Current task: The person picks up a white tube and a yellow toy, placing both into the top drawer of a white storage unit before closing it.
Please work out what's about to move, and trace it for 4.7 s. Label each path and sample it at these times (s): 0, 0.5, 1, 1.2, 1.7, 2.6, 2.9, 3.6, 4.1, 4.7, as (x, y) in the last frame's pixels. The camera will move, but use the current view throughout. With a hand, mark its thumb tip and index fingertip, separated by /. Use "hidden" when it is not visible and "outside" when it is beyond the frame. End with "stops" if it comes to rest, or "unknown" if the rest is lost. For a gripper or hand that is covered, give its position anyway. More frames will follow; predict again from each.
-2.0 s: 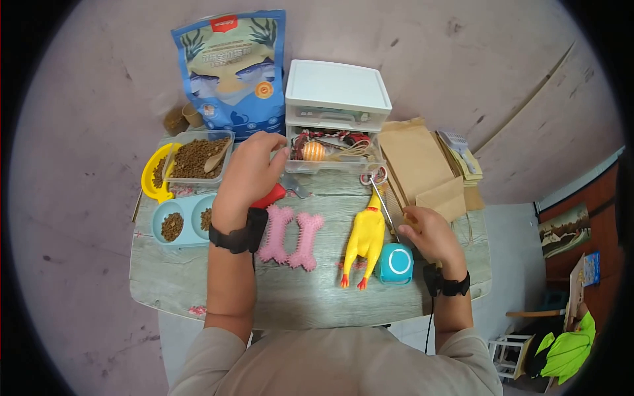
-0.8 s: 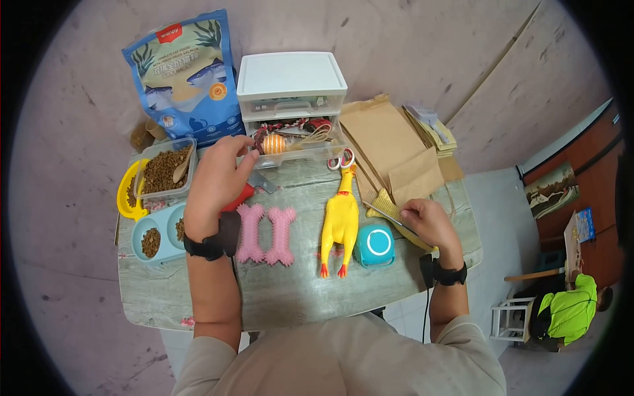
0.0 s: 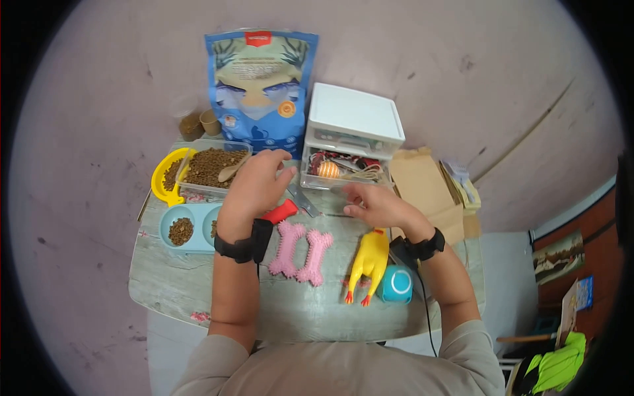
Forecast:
clear drawer with rope toys and ball: (345, 172) (343, 159) stops
clear plastic drawer: hidden (331, 172) (331, 172) (334, 171) (337, 172) (337, 171) (337, 171) (340, 173) (339, 174) (340, 184)
left hand: (292, 170)/(286, 158) (290, 176)/(282, 164) (289, 177)/(279, 162) (289, 177)/(280, 160) (296, 181)/(285, 171) (296, 183)/(287, 167) (296, 181)/(286, 172) (305, 186)/(297, 169) unknown
right hand: (347, 210)/(347, 197) (345, 192)/(342, 175) (342, 175)/(340, 174) (344, 176)/(340, 175) (344, 180)/(340, 173) (344, 172)/(341, 173) (343, 174)/(339, 175) (362, 171)/(345, 176) (345, 175)/(339, 173) (373, 189)/(367, 190)

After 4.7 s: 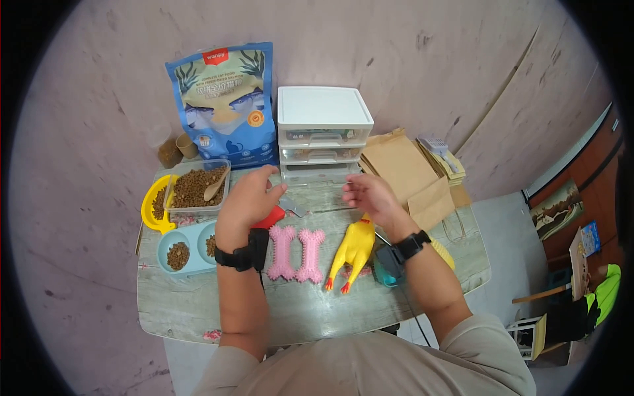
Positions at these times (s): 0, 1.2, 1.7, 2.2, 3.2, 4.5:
metal grooming comb: hidden (424, 241) (424, 241) (424, 241) (400, 250) (369, 185)
red-handled scraper: (274, 216) (282, 213) (256, 227) stops
left hand: (284, 188)/(274, 174) (294, 226)/(289, 214) (312, 218)/(304, 203) (315, 215)/(305, 197) (318, 218)/(310, 199) (327, 182)/(323, 179)
right hand: (352, 179)/(347, 181) (364, 219)/(362, 210) (351, 191)/(350, 182) (415, 249)/(420, 242) (407, 255)/(408, 252) (358, 205)/(358, 203)

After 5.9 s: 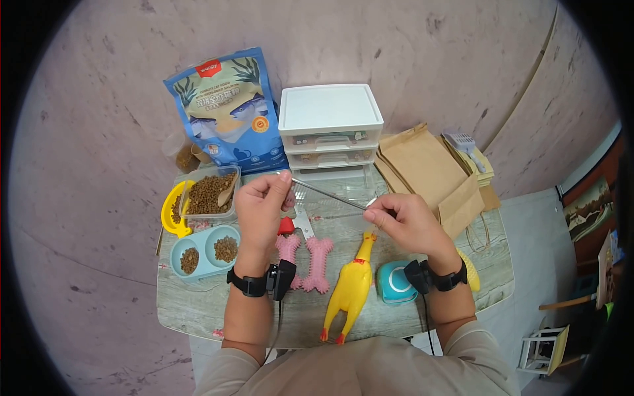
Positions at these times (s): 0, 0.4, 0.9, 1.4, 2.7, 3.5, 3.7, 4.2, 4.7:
metal grooming comb: (331, 197) (328, 195) (344, 179) (327, 171) (343, 178) stops
red-handled scraper: (284, 227) (284, 227) (284, 227) (284, 227) (283, 229) (308, 210) (334, 188) (327, 182) (316, 184)
left hand: (286, 173)/(292, 185) (312, 178)/(322, 193) (332, 196)/(323, 186) (331, 228)/(321, 202) (276, 231)/(276, 228) (295, 224)/(292, 207) (325, 195)/(319, 175) (322, 188)/(317, 166) (329, 191)/(312, 173)
right hand: (368, 216)/(371, 218) (369, 205)/(371, 206) (373, 194)/(368, 182) (336, 182)/(343, 178) (355, 264)/(346, 236) (358, 239)/(355, 215) (351, 242)/(348, 216) (345, 223)/(331, 212) (339, 228)/(326, 221)

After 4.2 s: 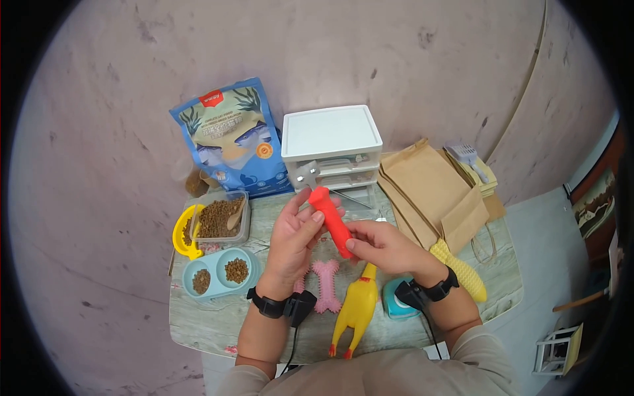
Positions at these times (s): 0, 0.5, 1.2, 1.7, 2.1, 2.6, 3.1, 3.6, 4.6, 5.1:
clear plastic drawer: (347, 203) (347, 203) (347, 203) (340, 208) (340, 209) (338, 209) (337, 208) stops
red-handled scraper: (325, 210) (322, 211) (352, 194) (340, 210) (336, 200) (339, 199) (335, 202) (332, 202) (328, 209) (328, 209)
red and white pet nail scissors: (379, 232) (379, 232) (379, 232) (379, 232) (379, 232) (379, 232) (379, 232) (379, 232) (384, 231) (389, 212)
left hand: (323, 213)/(318, 191) (330, 215)/(314, 199) (330, 229)/(319, 211) (328, 246)/(319, 230) (329, 247)/(320, 228) (331, 249)/(323, 224) (331, 252)/(323, 225) (332, 250)/(321, 229) (330, 250)/(320, 228) (330, 241)/(322, 222)
right hand: (346, 246)/(333, 235) (340, 251)/(329, 243) (363, 222)/(358, 221) (363, 222)/(370, 215) (350, 208)/(356, 205) (349, 208)/(356, 203) (351, 203)/(354, 199) (341, 207)/(348, 202) (383, 251)/(383, 243) (390, 219)/(392, 216)

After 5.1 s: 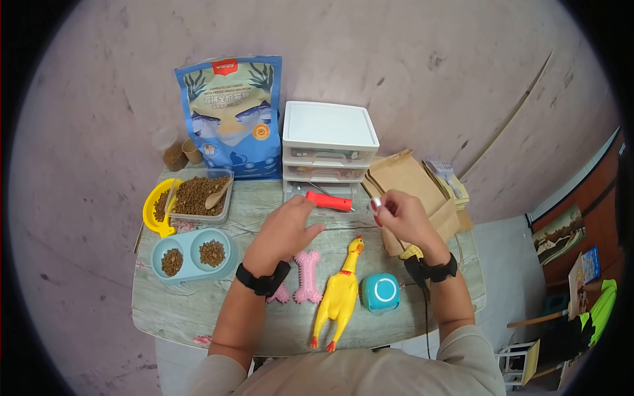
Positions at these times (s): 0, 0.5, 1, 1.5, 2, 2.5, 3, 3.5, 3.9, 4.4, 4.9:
clear plastic drawer: (322, 200) (322, 200) (322, 200) (322, 200) (322, 200) (322, 200) (321, 195) (320, 187) stops
red and white pet nail scissors: (377, 209) (350, 204) (351, 200) (336, 206) (337, 201) (328, 192) (326, 192) hidden hidden hidden hidden
yellow rubber chicken: (340, 294) (340, 294) (340, 294) (340, 294) (340, 294) (340, 294) (340, 294) (340, 294) (340, 294) (346, 289) (338, 260)
yellow fish toy: (447, 268) (447, 268) (447, 268) (447, 268) (447, 268) (447, 268) (447, 268) (447, 268) (447, 268) (437, 272) (386, 228)
pink spiky bone toy: (307, 277) (307, 277) (307, 277) (307, 277) (307, 277) (307, 277) (307, 277) (307, 277) (307, 277) (307, 277) (304, 262)
left hand: (321, 230)/(313, 210) (344, 213)/(344, 215) (336, 207)/(335, 212) (328, 201)/(330, 210) (319, 198)/(314, 207) (316, 209)/(306, 210) (316, 212)/(304, 211) (312, 211)/(298, 208) (322, 219)/(308, 210) (346, 335)/(358, 304) (349, 304)/(354, 272)
right hand: (378, 215)/(380, 213) (362, 213)/(360, 201) (355, 221)/(358, 220) (335, 238)/(346, 200) (343, 215)/(351, 204) (338, 204)/(337, 200) (329, 229)/(323, 221) (328, 211)/(318, 191) (408, 263)/(407, 239) (431, 293)/(438, 266) (391, 248)/(399, 223)

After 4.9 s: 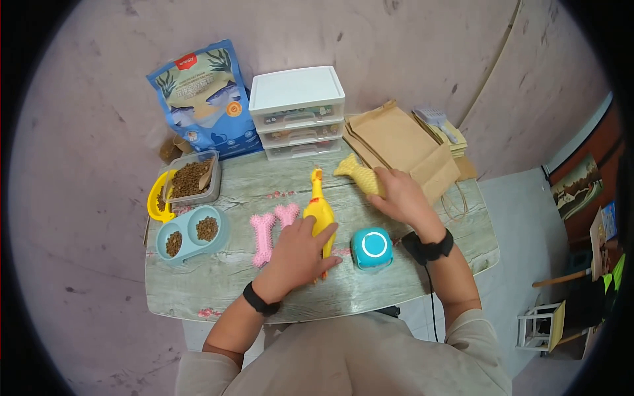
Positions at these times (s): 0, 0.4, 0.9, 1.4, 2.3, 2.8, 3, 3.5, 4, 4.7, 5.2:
teal cube-shaped brush: (371, 247) (369, 249) (350, 218) stops
pink spiky bone toy: (263, 240) (262, 231) (267, 206) (269, 210) (294, 204) stops
pink spiky bone toy: (288, 224) (289, 228) (293, 203) (289, 204) (306, 158) (304, 156) (300, 156) (297, 146) (251, 80) (241, 89) (241, 89)
left hand: (335, 263)/(336, 228) (293, 267)/(290, 234) (286, 229)/(289, 205) (272, 209)/(256, 202) (289, 166)/(285, 137) (302, 172)/(292, 141) (299, 172)/(291, 142) (293, 168)/(286, 140) (266, 161)/(260, 149) (244, 156)/(238, 148) (243, 155)/(237, 151)
right hand: (376, 200)/(381, 173) (374, 270)/(360, 236) (351, 237)/(342, 206) (305, 227)/(298, 207) (308, 168)/(311, 138) (315, 166)/(310, 143) (311, 167)/(305, 139) (316, 166)/(305, 136) (263, 92)/(254, 78) (262, 119)/(251, 99) (290, 209)/(296, 184)

